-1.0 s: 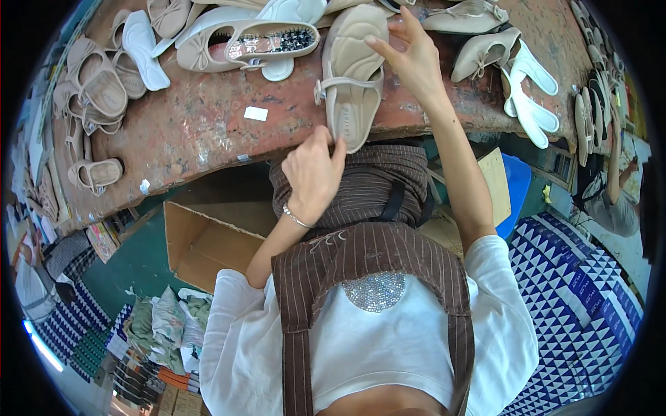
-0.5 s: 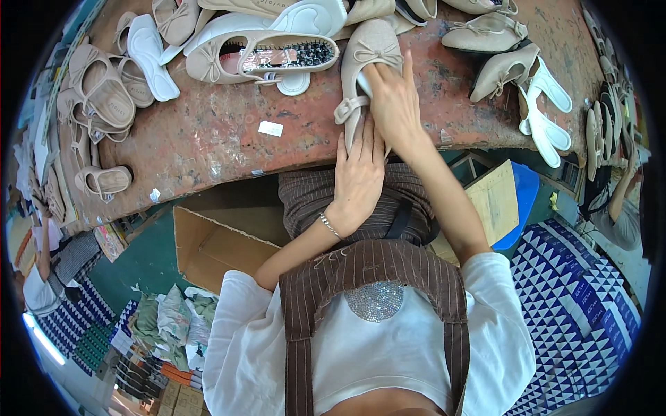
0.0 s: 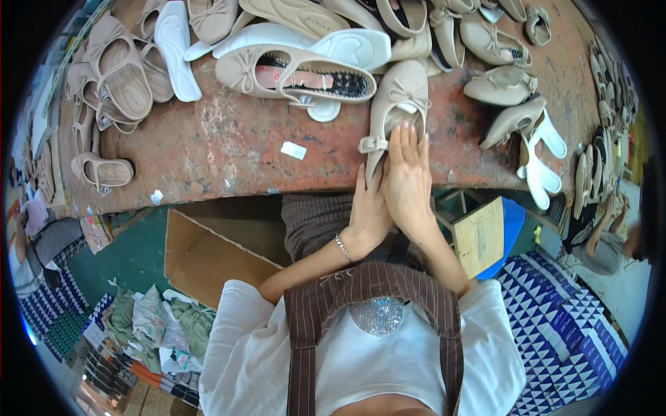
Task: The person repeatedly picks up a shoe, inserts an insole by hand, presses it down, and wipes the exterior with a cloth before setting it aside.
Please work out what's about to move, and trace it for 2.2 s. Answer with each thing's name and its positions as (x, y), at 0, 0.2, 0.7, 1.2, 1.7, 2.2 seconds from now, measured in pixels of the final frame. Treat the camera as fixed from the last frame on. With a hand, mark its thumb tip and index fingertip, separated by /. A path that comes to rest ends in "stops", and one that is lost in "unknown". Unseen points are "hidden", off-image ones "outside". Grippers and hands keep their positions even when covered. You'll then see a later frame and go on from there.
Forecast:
beige ballet flat with bow and strap: (396, 120) (402, 115) (295, 138) hidden hidden hidden
beige ballet flat with dark patterned interior: (296, 76) (296, 76) (296, 76) (294, 73) (383, 144) (369, 148)
beige insole with white underside: (295, 12) (295, 12) (295, 12) outside (528, 178) (441, 156)
left hand: (395, 194)/(395, 166) (396, 191)/(395, 164) (242, 206)/(243, 187) (321, 93)/(255, 84) (325, 142)/(357, 105) (320, 165)/(294, 148)
right hand: (397, 147)/(402, 114) (402, 120)/(404, 99) (418, 32)/(409, 31) outside (547, 161)/(537, 146) (438, 167)/(427, 146)

